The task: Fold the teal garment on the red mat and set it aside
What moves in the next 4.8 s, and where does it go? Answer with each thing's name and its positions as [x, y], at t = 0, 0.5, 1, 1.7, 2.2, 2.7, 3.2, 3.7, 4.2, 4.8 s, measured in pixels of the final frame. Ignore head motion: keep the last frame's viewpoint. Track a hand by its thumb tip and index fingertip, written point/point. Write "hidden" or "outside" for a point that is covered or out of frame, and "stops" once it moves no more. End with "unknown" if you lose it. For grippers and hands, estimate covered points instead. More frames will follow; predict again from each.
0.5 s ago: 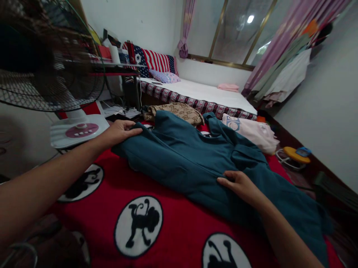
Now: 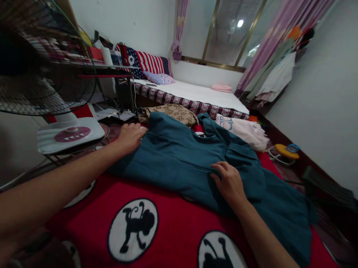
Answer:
teal coat: [202, 165] [200, 164] [203, 160] [198, 155] [199, 157] [197, 154] [195, 155] [197, 159] [202, 162] [199, 160]
left hand: [143, 140]/[146, 132] [178, 163]/[177, 161] [190, 152]/[195, 150] [214, 179]/[219, 170] [213, 179]/[216, 167] [215, 177]/[217, 166] [209, 166]/[208, 161] [209, 167]/[209, 166] [182, 158]/[183, 148] [170, 158]/[168, 144]
right hand: [214, 171]/[211, 166] [222, 183]/[222, 178] [223, 168]/[220, 167] [249, 165]/[254, 164] [258, 166]/[255, 162] [287, 238]/[273, 220] [293, 218]/[280, 211] [245, 167]/[247, 170] [257, 165]/[253, 166] [244, 142]/[242, 135]

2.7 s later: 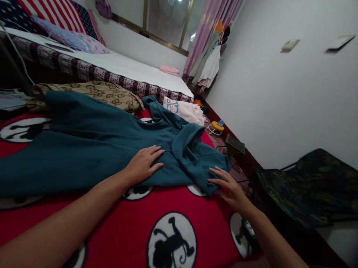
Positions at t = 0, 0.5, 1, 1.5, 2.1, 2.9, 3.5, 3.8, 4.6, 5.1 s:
teal coat: [141, 145] [142, 146] [144, 150] [153, 151] [144, 151] [147, 154] [145, 152] [144, 153] stops
left hand: [163, 164]/[165, 152] [156, 155]/[156, 149] [157, 156]/[158, 153] [121, 155]/[122, 141] [103, 158]/[97, 140] [98, 142]/[83, 128] [71, 147]/[71, 135] [129, 147]/[133, 145] [147, 173]/[145, 147] [142, 159]/[140, 142]
right hand: [216, 191]/[208, 182] [219, 175]/[213, 172] [189, 146]/[191, 148] [198, 142]/[196, 143] [184, 123]/[182, 117] [195, 167]/[196, 165] [185, 153]/[184, 153] [188, 148]/[187, 146] [206, 169]/[206, 167] [143, 162]/[142, 150]

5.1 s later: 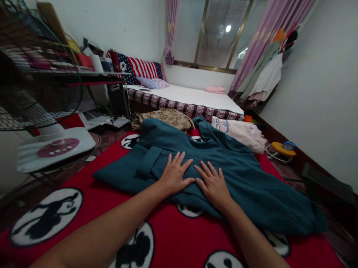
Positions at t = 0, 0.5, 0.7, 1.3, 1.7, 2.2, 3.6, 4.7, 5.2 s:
teal coat: [196, 170] [196, 170] [196, 170] [196, 170] [191, 171] [192, 172] [201, 175] [199, 177] [197, 180]
left hand: [194, 177]/[193, 159] [179, 163]/[174, 156] [200, 151]/[198, 146] [203, 161]/[200, 152] [203, 161]/[200, 152] [201, 158]/[199, 150] [160, 167]/[161, 154] [179, 166]/[181, 161] [183, 140]/[191, 133]
right hand: [195, 179]/[193, 167] [200, 177]/[198, 168] [202, 177]/[200, 168] [205, 131]/[204, 125] [202, 119]/[203, 121] [228, 106]/[229, 106] [215, 175]/[220, 173] [201, 181]/[202, 182] [212, 176]/[209, 172]

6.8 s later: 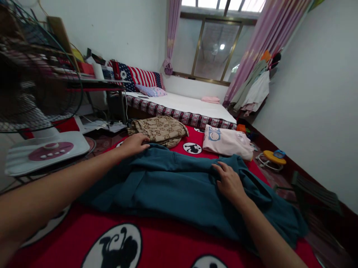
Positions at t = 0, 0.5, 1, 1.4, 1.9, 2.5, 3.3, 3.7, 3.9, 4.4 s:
left hand: [150, 146]/[150, 143] [158, 141]/[150, 150] [150, 142]/[145, 146] [135, 144]/[129, 154] [151, 166]/[145, 172] [138, 134]/[135, 130] [126, 148]/[134, 151] [175, 164]/[181, 165] [200, 180]/[203, 168] [201, 182]/[203, 172]
right hand: [220, 179]/[212, 164] [224, 178]/[220, 178] [223, 180]/[218, 178] [220, 178]/[217, 172] [218, 178]/[215, 174] [219, 176]/[218, 165] [208, 175]/[209, 178] [206, 184]/[205, 186] [206, 185]/[204, 184] [242, 187]/[247, 186]

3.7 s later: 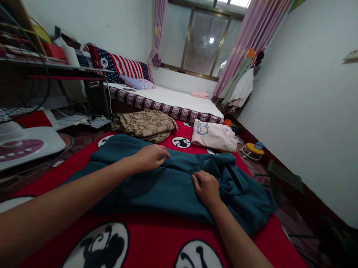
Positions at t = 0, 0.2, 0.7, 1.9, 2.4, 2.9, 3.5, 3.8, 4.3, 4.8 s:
left hand: [163, 158]/[169, 158] [188, 172]/[192, 161] [189, 175]/[192, 164] [161, 137]/[156, 135] [142, 132]/[141, 125] [161, 159]/[162, 153] [149, 135]/[147, 137] [150, 131]/[149, 132] [175, 155]/[173, 156] [177, 171]/[182, 169]
right hand: [194, 175]/[193, 177] [194, 177]/[192, 176] [227, 176]/[231, 175] [215, 156]/[212, 145] [224, 154]/[222, 151] [229, 160]/[225, 153] [227, 167]/[222, 158] [228, 171]/[219, 162] [213, 164]/[215, 158] [216, 158]/[215, 157]

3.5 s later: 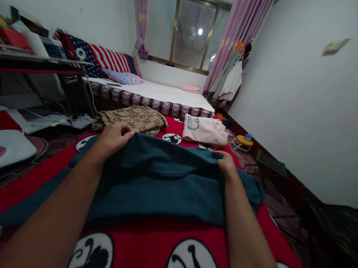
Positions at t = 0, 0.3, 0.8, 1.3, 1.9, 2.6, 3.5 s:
left hand: [133, 134]/[132, 135] [134, 129]/[133, 130] [163, 153]/[162, 155] [167, 170]/[172, 167] [169, 171]/[167, 154] [158, 153]/[158, 147] unknown
right hand: [218, 161]/[213, 152] [219, 165]/[210, 156] [204, 159]/[206, 153] [207, 153]/[206, 152] [191, 160]/[194, 151] [182, 159]/[182, 154] [217, 162]/[215, 163]

